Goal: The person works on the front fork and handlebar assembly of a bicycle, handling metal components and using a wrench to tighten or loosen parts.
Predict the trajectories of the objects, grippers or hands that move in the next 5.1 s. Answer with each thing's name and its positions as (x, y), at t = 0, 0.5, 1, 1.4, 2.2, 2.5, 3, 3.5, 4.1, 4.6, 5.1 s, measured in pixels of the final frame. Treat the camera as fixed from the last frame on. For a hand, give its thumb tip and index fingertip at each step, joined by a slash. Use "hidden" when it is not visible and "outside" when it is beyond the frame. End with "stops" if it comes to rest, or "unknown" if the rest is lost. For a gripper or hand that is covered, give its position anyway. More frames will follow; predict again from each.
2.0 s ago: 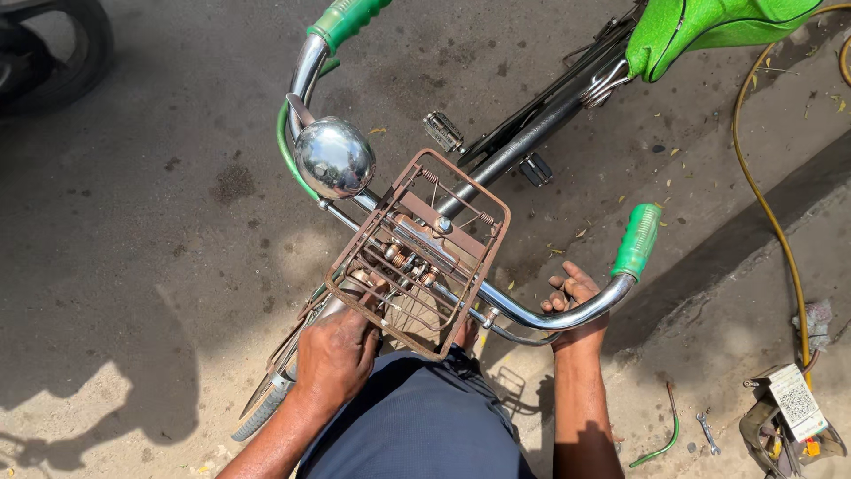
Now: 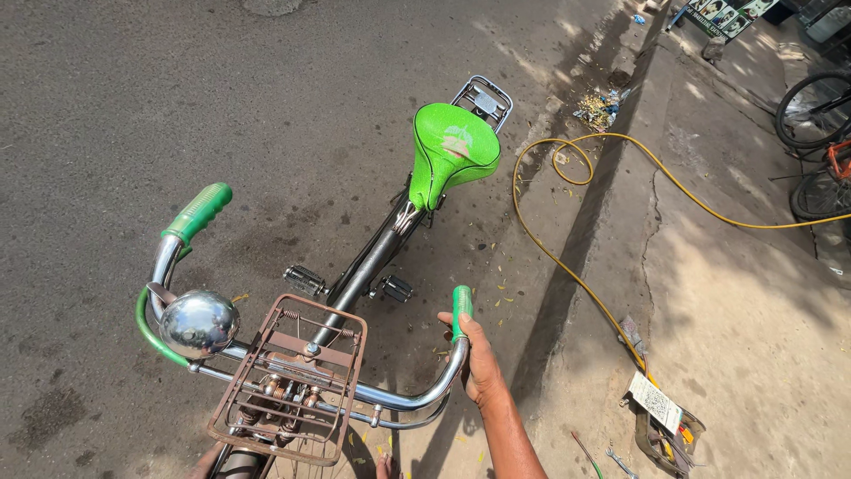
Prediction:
bicycle with green seat and grips: (312, 350) (310, 350) (336, 334) (340, 336) (339, 343) (341, 342) (341, 346) (345, 351) (365, 353) (396, 357) (387, 362)
right hand: (468, 318)/(444, 318) (473, 343)/(458, 343) (501, 348)/(494, 339) (498, 349)/(493, 340) (513, 355)/(490, 345) (514, 353)/(490, 343) (514, 356)/(489, 345) (512, 355)/(491, 346) (517, 355)/(493, 343) (520, 362)/(502, 342) (516, 360)/(494, 350)

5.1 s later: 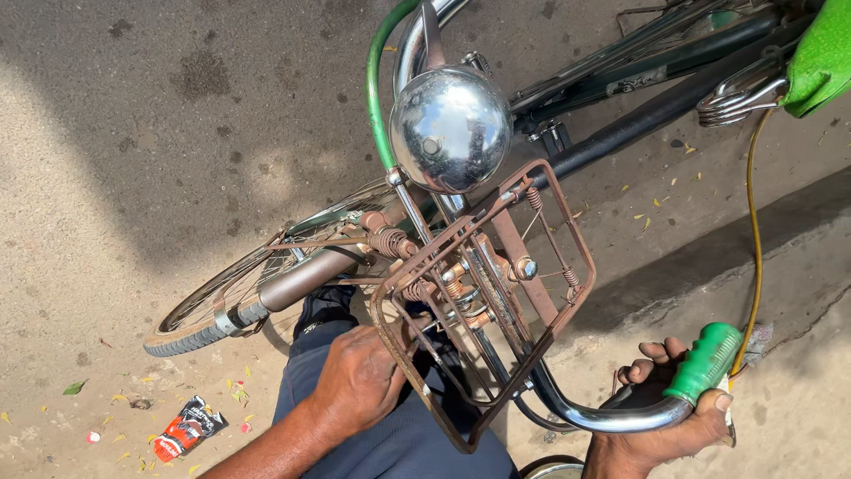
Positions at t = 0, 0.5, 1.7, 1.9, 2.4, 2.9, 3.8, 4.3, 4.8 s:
bicycle with green seat and grips: (527, 267) (509, 264) (522, 268) (519, 268) (521, 266) (518, 276) (506, 276) (509, 268) (506, 267)
small steel wrench: (432, 325) (442, 325) (422, 323) (431, 325) (424, 303) (419, 319) (425, 336) (419, 316) (429, 331)
left hand: (409, 358)/(416, 335) (410, 376)/(413, 343) (384, 364)/(392, 331) (403, 373)/(404, 339) (386, 319)/(402, 280) (376, 366)/(383, 329) (399, 387)/(397, 341) (393, 334)/(404, 302) (403, 375)/(408, 332)
right hand: (728, 402)/(677, 346) (725, 396)/(694, 342) (727, 397)/(681, 342) (724, 396)/(687, 341) (728, 391)/(693, 335) (722, 392)/(695, 336) (720, 388)/(691, 336) (716, 385)/(690, 332) (714, 391)/(685, 337)

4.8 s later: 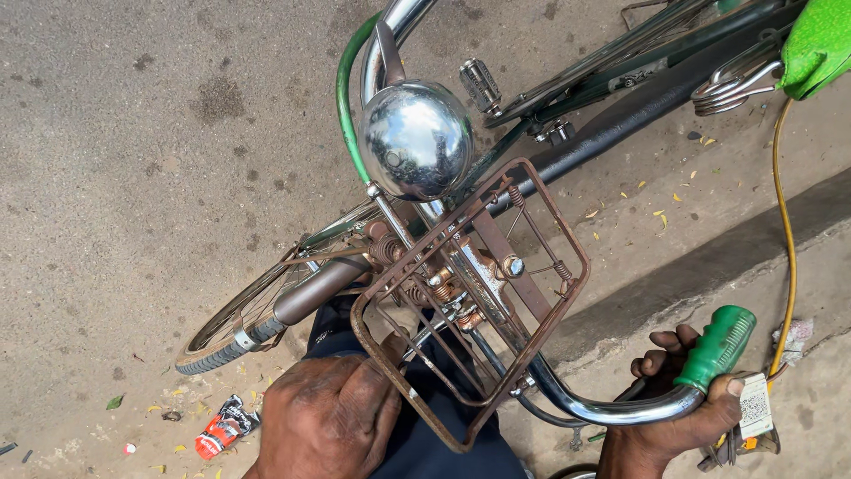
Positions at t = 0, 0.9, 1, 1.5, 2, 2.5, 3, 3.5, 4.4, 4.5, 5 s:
bicycle with green seat and grips: (513, 266) (502, 277) (501, 278) (500, 272) (500, 268) (492, 264) (489, 264) (481, 257) (470, 257) (473, 258) (471, 265)
left hand: (397, 383)/(398, 342) (380, 364)/(383, 334) (388, 371)/(389, 338) (396, 380)/(401, 341) (398, 343)/(405, 309) (402, 358)/(407, 329) (395, 349)/(399, 335) (426, 343)/(422, 329) (402, 392)/(404, 363) (395, 386)/(403, 350) (391, 354)/(404, 330)
right hand: (737, 390)/(706, 332) (733, 386)/(702, 334) (731, 385)/(702, 331) (731, 381)/(706, 327) (734, 386)/(707, 328) (734, 383)/(697, 331) (703, 374)/(651, 331) (623, 325)/(628, 320) (621, 326)/(631, 321) (621, 325)/(632, 321) (613, 327)/(622, 321)

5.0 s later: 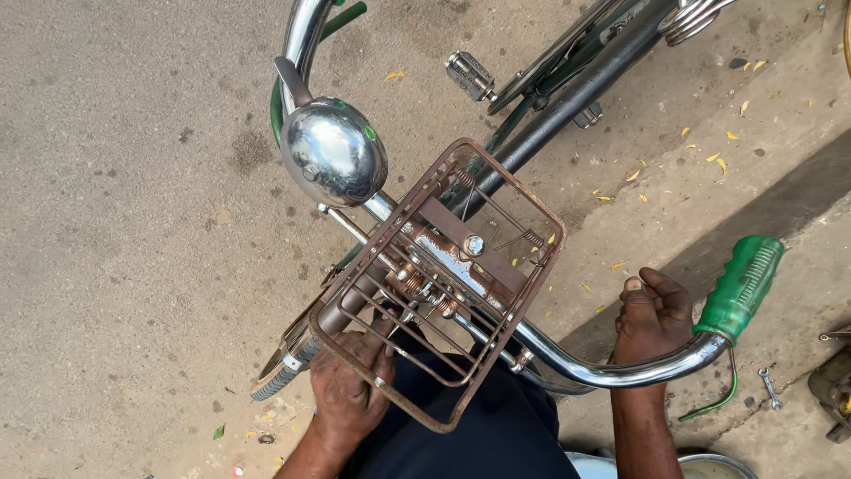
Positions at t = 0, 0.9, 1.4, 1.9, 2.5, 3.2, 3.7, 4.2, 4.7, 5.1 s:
bicycle with green seat and grips: (473, 246) (476, 241) (467, 245) (468, 246) (459, 242) (464, 241) (462, 236) (460, 240) (462, 252) (453, 255)
small steel wrench: (400, 322) (412, 316) (417, 313) (404, 335) (407, 323) (427, 309) (400, 328) (412, 337) (380, 361) (386, 369)
left hand: (388, 343)/(391, 318) (410, 333)/(409, 298) (416, 346)/(418, 333) (388, 370)/(386, 339) (402, 373)/(388, 367) (438, 317)/(416, 291) (383, 355)/(385, 330) (411, 364)/(414, 324) (385, 325)/(404, 320) (399, 342)/(412, 328)
right hand: (634, 285)/(646, 277) (631, 285)/(643, 276) (632, 284)/(642, 272) (624, 282)/(629, 276) (613, 281)/(614, 276) (620, 280)/(620, 276) (627, 276)/(624, 272) (628, 276)/(626, 272) (677, 294)/(673, 287) (647, 297)/(643, 287)

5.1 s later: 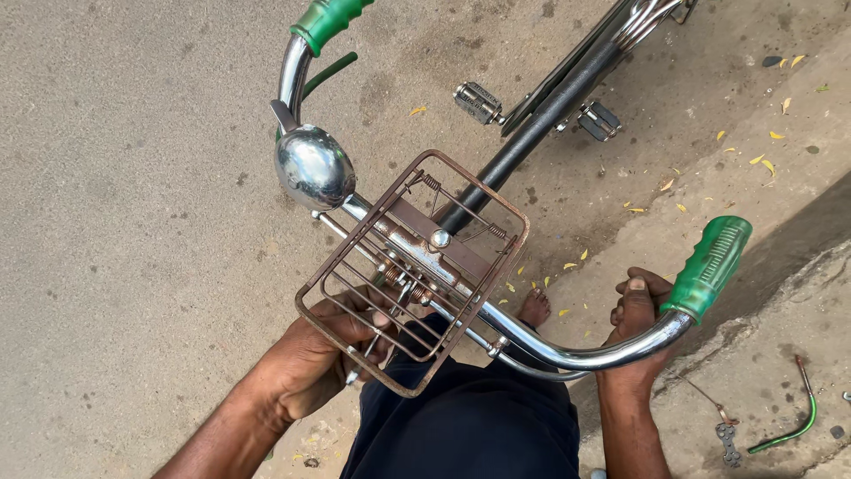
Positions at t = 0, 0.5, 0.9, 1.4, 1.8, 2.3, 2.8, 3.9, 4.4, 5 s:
bicycle with green seat and grips: (440, 239) (431, 243) (407, 242) (421, 241) (443, 206) (454, 195) (465, 153) stops
small steel wrench: (375, 337) (391, 307) (373, 304) (392, 302) (394, 284) (376, 337) (481, 363) (685, 416) hidden hidden
thin metal brake rod: (703, 394) (703, 394) (703, 394) (703, 394) (703, 394) (703, 394) (703, 394) (703, 394) (812, 393) (783, 370)
left hand: (384, 309)/(402, 304) (375, 319)/(386, 323) (374, 338)/(384, 326) (375, 333)/(386, 283) (376, 329)/(372, 305) (373, 351)/(373, 331) (473, 378)/(492, 328) unknown
right hand: (636, 282)/(633, 274) (623, 282)/(625, 274) (603, 274)/(602, 270) (619, 275)/(617, 273) (603, 262)/(600, 262) (657, 276)/(638, 272) (503, 378)/(484, 357) (650, 421)/(646, 429) (695, 372)/(711, 357) (661, 383)/(663, 383)

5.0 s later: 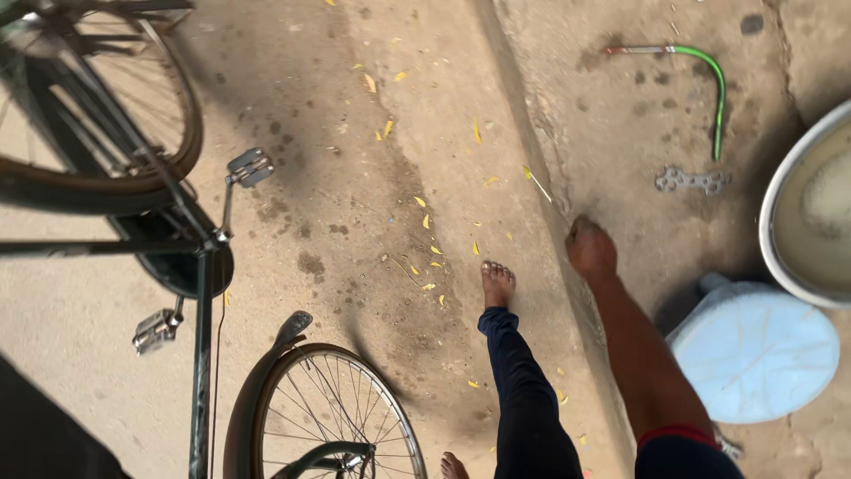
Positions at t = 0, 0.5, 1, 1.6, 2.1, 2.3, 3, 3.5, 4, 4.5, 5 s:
bicycle with green seat and grips: (193, 253) outside (154, 307) (181, 302) (179, 306) (179, 308) (198, 301) (195, 304) (205, 315) (229, 341) (240, 349)
thin metal brake rod: (549, 198) outside outside outside outside outside outside hidden hidden hidden hidden
left hand: (227, 404)/(185, 380) outside outside outside outside outside outside/(223, 418) outside/(236, 405) outside/(254, 423) outside/(288, 455) outside
right hand: (572, 238)/(576, 234) (379, 437)/(376, 434) outside outside outside outside outside outside outside/(69, 457) outside outside

